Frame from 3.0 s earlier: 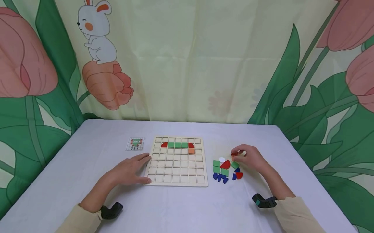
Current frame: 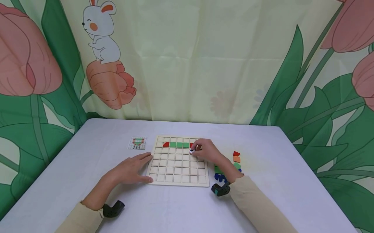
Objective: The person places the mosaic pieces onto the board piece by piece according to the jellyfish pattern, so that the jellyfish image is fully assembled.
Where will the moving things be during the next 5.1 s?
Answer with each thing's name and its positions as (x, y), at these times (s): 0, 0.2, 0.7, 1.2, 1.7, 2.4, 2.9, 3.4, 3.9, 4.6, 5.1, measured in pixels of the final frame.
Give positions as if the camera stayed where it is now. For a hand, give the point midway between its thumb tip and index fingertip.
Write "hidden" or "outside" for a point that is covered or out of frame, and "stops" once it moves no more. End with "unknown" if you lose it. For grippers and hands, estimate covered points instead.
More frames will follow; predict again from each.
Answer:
right hand: (193, 153) (190, 153) (187, 152) (188, 152) (188, 152) (199, 148) (223, 154) (223, 162) (223, 162) (226, 155) (224, 158)

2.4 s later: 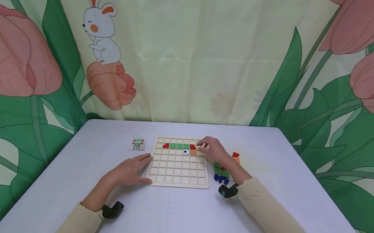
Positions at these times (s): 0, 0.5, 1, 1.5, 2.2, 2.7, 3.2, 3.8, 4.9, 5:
white round eye piece: (223, 161) (223, 161) (223, 161) (223, 161) (224, 158) (223, 159) (221, 157) (199, 152) (173, 151) (173, 151)
right hand: (199, 148) (222, 155) (223, 163) (223, 163) (226, 156) (224, 159) (221, 159) (199, 152) (174, 153) (173, 153)

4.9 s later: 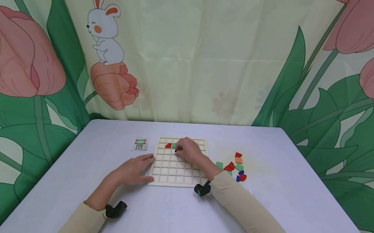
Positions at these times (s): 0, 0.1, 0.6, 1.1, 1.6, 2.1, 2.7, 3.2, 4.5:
red quarter-circle piece: hidden hidden hidden hidden (238, 155) (238, 155) (238, 155) (238, 155) (217, 150)
right hand: (177, 153) (176, 153) (175, 153) (178, 150) (194, 148) (220, 145) (238, 154) (241, 156) (220, 152)

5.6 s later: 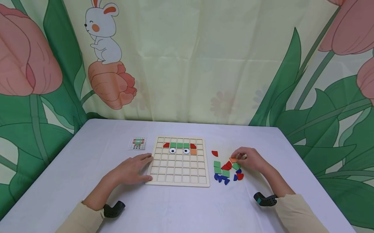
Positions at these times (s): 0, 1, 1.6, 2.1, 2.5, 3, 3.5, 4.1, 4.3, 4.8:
red quarter-circle piece: (215, 153) (215, 153) (215, 153) (215, 153) (215, 153) (215, 153) (214, 152) (209, 151) (200, 151) (173, 157)
orange square piece: (233, 159) (188, 151) (171, 151) (165, 150) stops
right hand: (236, 160) (190, 152) (173, 152) (167, 152) (168, 151) (188, 151) (214, 152) (210, 152) (201, 154) (176, 159)

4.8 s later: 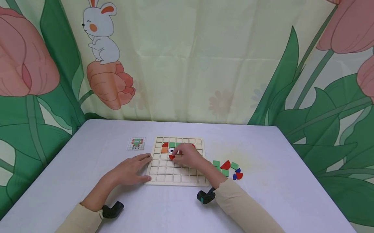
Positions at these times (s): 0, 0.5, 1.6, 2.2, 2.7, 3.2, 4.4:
red quarter-circle piece: (172, 157) (165, 156) stops
green square piece: (216, 163) (216, 163) (216, 163) (216, 163) (217, 163) (217, 163) (174, 157)
right hand: (174, 159) (166, 159) (170, 154) (204, 156) (219, 164) (218, 166) (176, 159)

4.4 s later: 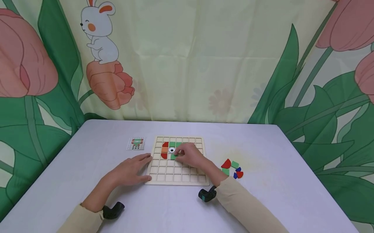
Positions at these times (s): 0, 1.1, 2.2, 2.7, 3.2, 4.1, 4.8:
green square piece: (217, 169) (217, 169) (214, 165) (214, 161) (192, 158) (177, 156) (178, 156)
right hand: (176, 159) (196, 157) (216, 167) (214, 163) (194, 159) (180, 159) (206, 157)

